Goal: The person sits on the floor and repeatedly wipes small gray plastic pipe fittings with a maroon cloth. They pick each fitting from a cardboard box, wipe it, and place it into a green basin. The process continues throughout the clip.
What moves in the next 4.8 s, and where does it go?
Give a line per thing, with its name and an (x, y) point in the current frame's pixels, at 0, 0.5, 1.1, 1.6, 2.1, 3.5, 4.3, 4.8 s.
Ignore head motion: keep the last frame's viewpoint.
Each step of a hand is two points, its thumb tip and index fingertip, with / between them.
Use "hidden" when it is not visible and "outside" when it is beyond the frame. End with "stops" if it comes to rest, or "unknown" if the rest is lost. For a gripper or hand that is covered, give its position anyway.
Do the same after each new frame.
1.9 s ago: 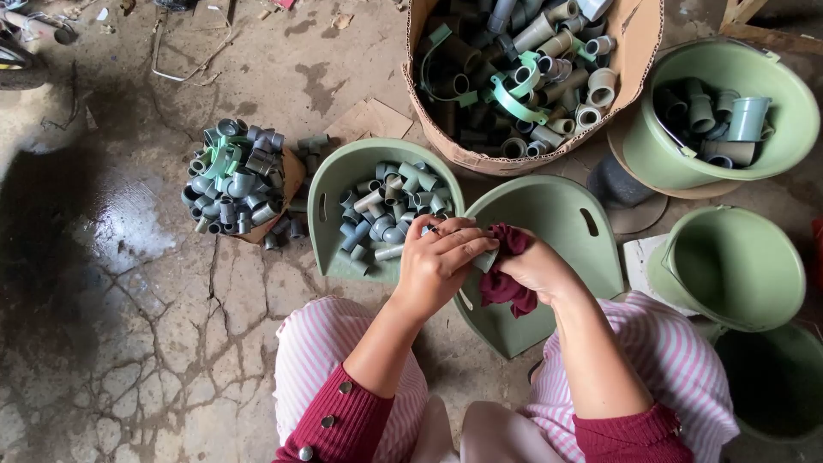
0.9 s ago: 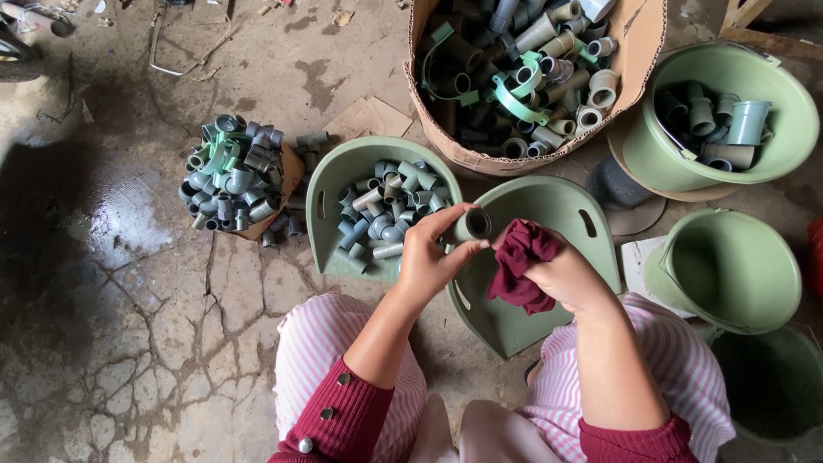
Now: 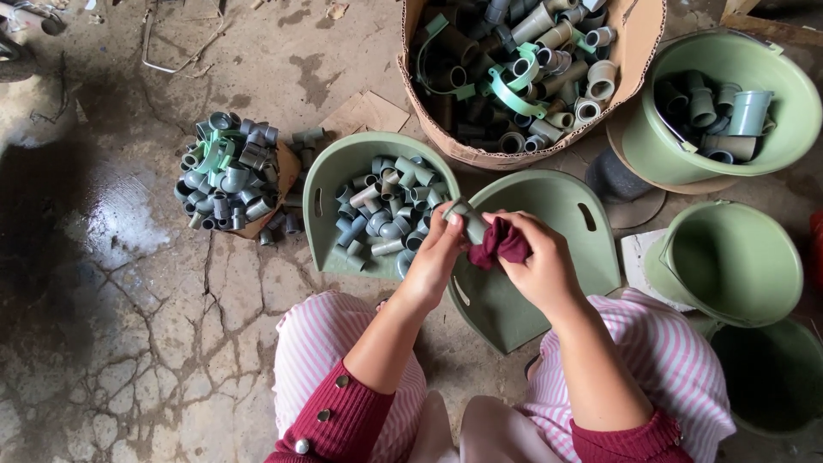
maroon cloth: (499, 244) (505, 250) (503, 249) (528, 242) (486, 235) (641, 227) (599, 220) (574, 225)
gray-green straight pipe socket: (468, 221) (474, 218) (473, 227) (480, 223) hidden (700, 139) stops
left hand: (456, 218)/(464, 206) (474, 224)/(472, 195) (468, 221)/(482, 230) (486, 236)/(476, 200) (487, 244)/(480, 213) (618, 92)/(631, 88) (549, 96)/(525, 76) (543, 120)/(548, 61)
right hand: (490, 240)/(487, 218) (505, 260)/(504, 233) (488, 251)/(484, 221) (526, 207)/(524, 200) (480, 237)/(493, 197) (686, 208)/(674, 210) (631, 196)/(610, 203) (603, 196)/(577, 200)

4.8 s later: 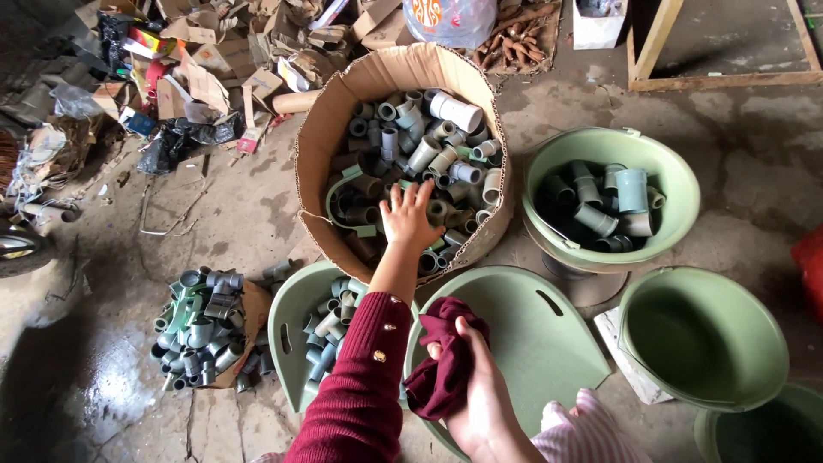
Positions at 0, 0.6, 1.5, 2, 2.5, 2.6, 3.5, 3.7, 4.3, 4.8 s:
maroon cloth: (444, 358) (483, 314) (374, 371) (329, 383) (399, 355) (399, 360) (405, 388) (408, 385) (432, 394) (407, 396)
gray-green threaded pipe adapter: hidden (407, 340) (304, 413) (333, 413) (360, 412) (356, 412) (362, 418) (373, 424) (389, 436) (379, 428)
left hand: (442, 230)/(430, 180) (448, 355)/(457, 317) (350, 424)/(333, 366) (330, 386)/(326, 344) (353, 427)/(355, 415) (356, 422)/(355, 413) (374, 424)/(374, 419) (389, 423)/(385, 421) (406, 421)/(400, 421) (403, 425)/(403, 418)
right hand: (464, 322)/(446, 327) (497, 318)/(485, 280) (351, 376)/(365, 374) (317, 399)/(332, 364) (387, 357)/(404, 366) (394, 357)/(400, 375) (398, 367)/(407, 388) (399, 377)/(410, 375) (420, 390)/(431, 389) (397, 383)/(399, 392)

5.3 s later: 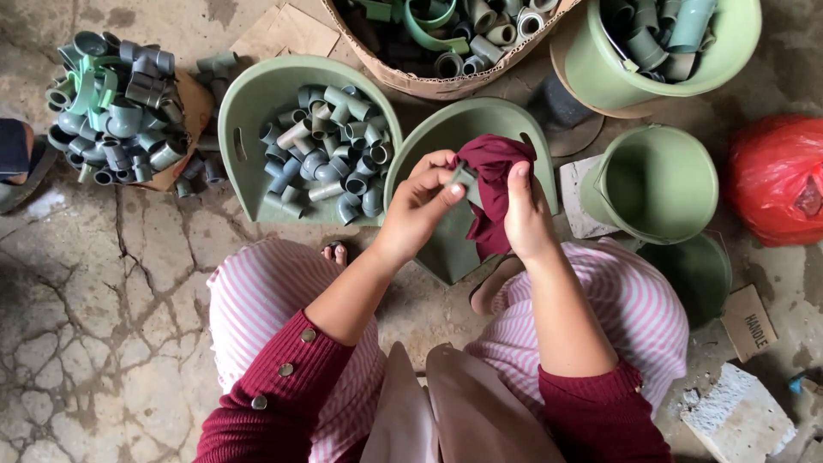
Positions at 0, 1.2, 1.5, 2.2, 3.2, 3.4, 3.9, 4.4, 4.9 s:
maroon cloth: (495, 180) (501, 170) (483, 179) (655, 94) (531, 65) (522, 79) (528, 75) (520, 74) (567, 29)
gray-green threaded pipe adapter: (463, 179) (397, 137) (453, 163) (683, 47) (669, 8) stops
left hand: (464, 187)/(465, 194) (389, 163)/(394, 153) (447, 190)/(454, 188) (451, 195)/(472, 176) (461, 113)/(474, 102) (471, 40)/(479, 42) (497, 20)/outside (502, 9)/outside outside
right hand: (510, 135)/(504, 142) (524, 157)/(501, 131) (453, 142)/(449, 141) (749, 52)/(692, 52) (505, 88)/(510, 96) (502, 114)/(506, 118) (513, 105)/(510, 102) (501, 117)/(500, 104) (532, 42)/(530, 50)

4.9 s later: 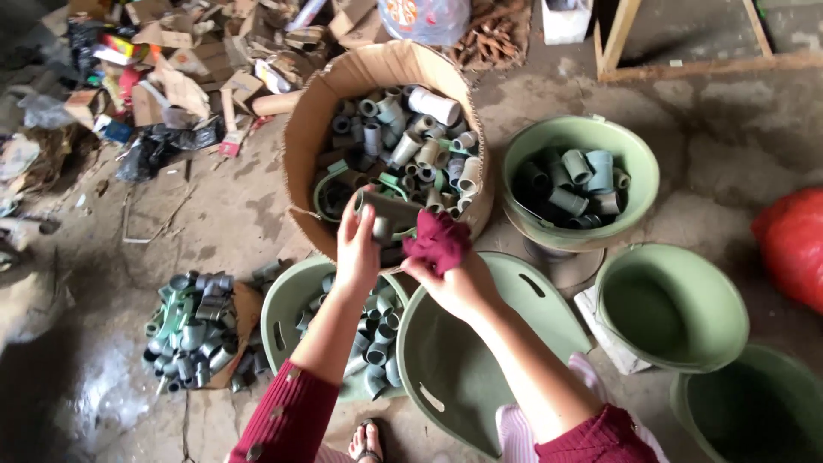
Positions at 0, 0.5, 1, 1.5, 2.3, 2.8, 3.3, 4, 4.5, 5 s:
maroon cloth: (438, 240) (355, 379) (365, 389) (322, 393) (317, 410) (321, 423) (349, 396) (359, 366) (374, 354) (358, 389)
gray-green tee pipe fitting: (387, 215) (364, 293) (340, 376) (329, 381) (308, 390) (304, 425) (335, 377) (340, 365) stops
left hand: (370, 206)/(365, 187) (342, 374)/(349, 362) (354, 378)/(345, 377) (310, 364)/(322, 360) (289, 367)/(327, 367) (320, 376)/(352, 382) (344, 381)/(375, 402) (359, 394)/(359, 362) (321, 373)/(341, 347) (341, 371)/(354, 395)
right hand: (409, 260)/(421, 258) (351, 401)/(348, 378) (352, 403)/(363, 372) (320, 408)/(325, 391) (267, 442)/(292, 393) (283, 455)/(296, 410) (332, 367)/(340, 372) (341, 336)/(357, 345) (405, 344)/(384, 306) (324, 411)/(355, 404)

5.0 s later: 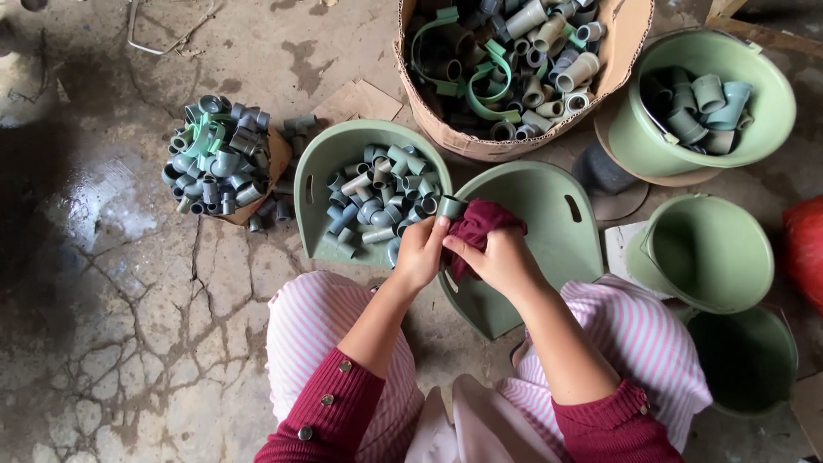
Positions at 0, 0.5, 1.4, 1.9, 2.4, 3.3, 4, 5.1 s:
maroon cloth: (481, 231) (467, 245) (490, 190) (465, 201) (427, 232) (463, 248) (500, 185) (439, 239)
gray-green tee pipe fitting: (450, 213) (441, 207) (447, 193) (433, 188) (426, 206) (445, 252) (407, 206) (368, 179)
left hand: (441, 218)/(443, 245) (425, 210)/(431, 214) (433, 197)/(437, 190) (433, 201)/(412, 179) (384, 189)/(402, 189) (440, 281)/(445, 241) (388, 197)/(385, 167) (353, 173)/(358, 187)
right hand: (444, 242)/(471, 245) (464, 210)/(457, 231) (465, 186)/(472, 188) (439, 189)/(445, 200) (411, 256)/(416, 235) (457, 260)/(466, 252) (507, 188)/(493, 164) (443, 220)/(436, 232)

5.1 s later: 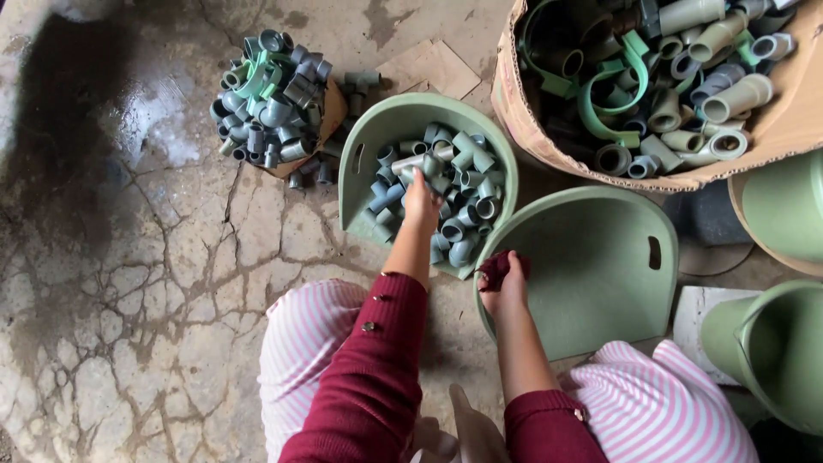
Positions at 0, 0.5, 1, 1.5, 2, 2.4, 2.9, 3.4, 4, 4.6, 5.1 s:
maroon cloth: (499, 269) (493, 244) (678, 225) (753, 195) (726, 178) (717, 183) (597, 281) (557, 271) (580, 265) (562, 268) (609, 242)
gray-green tee pipe fitting: (428, 167) (401, 139) stops
beige-gray pipe fitting: (718, 36) (718, 36) (718, 36) (718, 36) (718, 36) (714, 75) hidden hidden (540, 236) (515, 237) (555, 196)
left hand: (417, 166)/(417, 180) (456, 181)/(455, 189) (650, 196)/(665, 189) (714, 111)/(708, 104) (723, 81)/(752, 66) (741, 95)/(752, 64) (584, 258)/(600, 272) (542, 227)/(538, 265) (553, 238)/(558, 247) (508, 216)/(520, 241) (587, 262)/(558, 198)
right hand: (509, 248)/(497, 260) (509, 218)/(498, 236) (646, 253)/(676, 240) (747, 224)/(744, 196) (717, 214)/(728, 174) (711, 208)/(719, 173) (589, 330)/(612, 282) (548, 306)/(582, 255) (584, 230)/(573, 244) (524, 251)/(538, 243) (599, 216)/(594, 223)

